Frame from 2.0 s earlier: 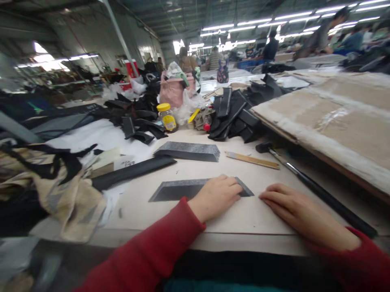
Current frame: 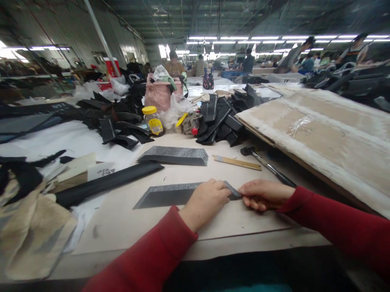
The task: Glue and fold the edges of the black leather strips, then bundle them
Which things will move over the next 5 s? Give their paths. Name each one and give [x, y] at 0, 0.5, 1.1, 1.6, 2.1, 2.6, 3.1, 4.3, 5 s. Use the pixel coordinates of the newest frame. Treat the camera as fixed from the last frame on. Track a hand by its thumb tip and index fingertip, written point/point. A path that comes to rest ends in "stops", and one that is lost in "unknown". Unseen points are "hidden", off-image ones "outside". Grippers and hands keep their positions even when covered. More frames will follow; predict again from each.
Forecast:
black leather strip with angled ends: [188, 194] [185, 196] [184, 197] [182, 197] [184, 197] [183, 196] [183, 198] [197, 193] [198, 195]
left hand: [228, 200]/[231, 197] [229, 200]/[226, 192] [229, 199]/[226, 192] [225, 194]/[232, 176] [227, 195]/[232, 180] [226, 195]/[230, 193] [228, 195]/[225, 188] [220, 184]/[224, 180] [221, 185]/[226, 182]
right hand: [237, 193]/[246, 199] [233, 188]/[229, 189] [233, 191]/[225, 190] [235, 194]/[228, 194] [239, 196]/[230, 192] [242, 200]/[233, 201] [249, 210]/[239, 208] [235, 178]/[230, 182] [235, 180]/[233, 184]

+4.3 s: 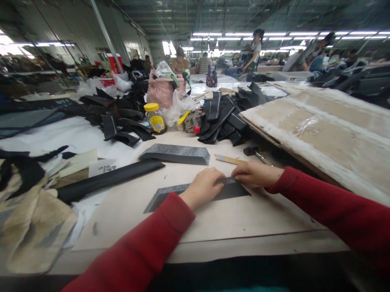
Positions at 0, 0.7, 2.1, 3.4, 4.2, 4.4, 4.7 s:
black leather strip with angled ends: [198, 193] [198, 195] [199, 193] [195, 194] [194, 198] [195, 198] [196, 202]
left hand: [222, 185]/[225, 181] [223, 185]/[227, 182] [210, 188]/[213, 188] [180, 188]/[187, 189] [166, 191]/[176, 190] [167, 193]/[175, 191] [163, 194]/[168, 176]
right hand: [237, 179]/[232, 183] [237, 181]/[235, 184] [216, 193]/[220, 193] [201, 191]/[193, 192] [184, 192]/[180, 196] [182, 192]/[181, 197] [187, 197]/[189, 198]

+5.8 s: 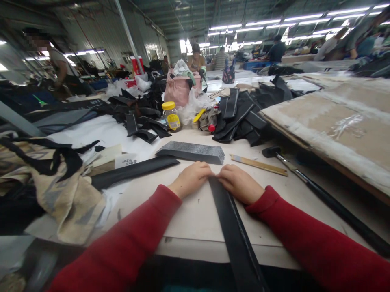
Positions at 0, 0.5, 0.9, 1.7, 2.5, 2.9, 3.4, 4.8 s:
black leather strip with angled ends: [232, 225] [230, 227] [228, 230] [228, 228] [262, 246] [256, 238] [249, 225] [223, 205]
black-handled mallet: [308, 183] [308, 183] [308, 183] [308, 183] [308, 183] [308, 183] [308, 183] [263, 188]
left hand: [208, 175]/[214, 177] [202, 175]/[210, 175] [214, 182]/[221, 176] [216, 182]/[219, 185] [218, 189]/[220, 187] [218, 189]/[220, 188] [218, 187]/[224, 183] [196, 176]/[198, 176]
right hand: [220, 179]/[216, 181] [216, 182]/[219, 186] [229, 174]/[222, 174] [230, 183]/[225, 187] [235, 187]/[228, 189] [231, 193]/[223, 194] [228, 194]/[223, 193] [271, 208]/[264, 188]

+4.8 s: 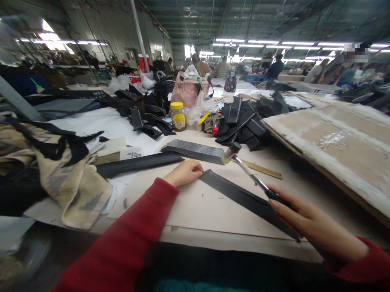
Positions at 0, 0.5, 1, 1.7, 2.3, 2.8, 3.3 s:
black-handled mallet: [263, 186] [233, 190] [234, 181] [261, 184] [276, 207] [344, 216] [338, 254]
left hand: [201, 172]/[202, 173] [190, 158]/[193, 158] [185, 152]/[188, 150] [197, 162]/[200, 158] [209, 178]/[216, 174] stops
right hand: [271, 201]/[264, 186] [243, 203]/[233, 185] [240, 200]/[230, 180] [266, 212]/[255, 188] [300, 236]/[284, 208] [374, 279]/[351, 236] outside/[359, 258]

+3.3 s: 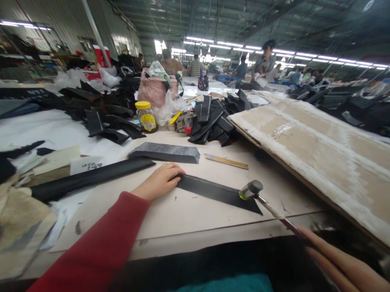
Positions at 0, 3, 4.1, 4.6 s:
black leather strip with angled ends: [213, 191] [382, 134] hidden hidden
black-handled mallet: [289, 225] [265, 175] stops
right hand: [318, 255]/[302, 224] [385, 118]/outside [204, 164]/[197, 167] [203, 165]/[194, 166]

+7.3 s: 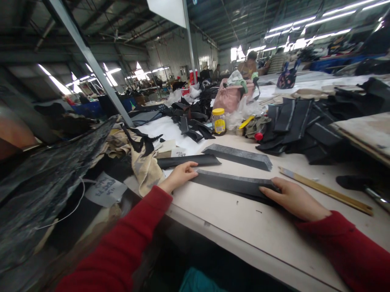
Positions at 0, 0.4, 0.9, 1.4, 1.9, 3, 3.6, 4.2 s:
left hand: [198, 174]/[198, 166] [198, 175]/[199, 167] [198, 175]/[199, 168] [198, 175]/[201, 178] [254, 188]/[259, 190] [273, 207]/[274, 208] [270, 209]/[270, 203] [272, 206]/[270, 205]
right hand: [260, 188]/[271, 196] [262, 189]/[269, 196] [263, 194]/[265, 196] [269, 197]/[266, 195] [271, 200]/[267, 203] [282, 197]/[275, 193] [289, 204]/[281, 197] [295, 210]/[283, 203]

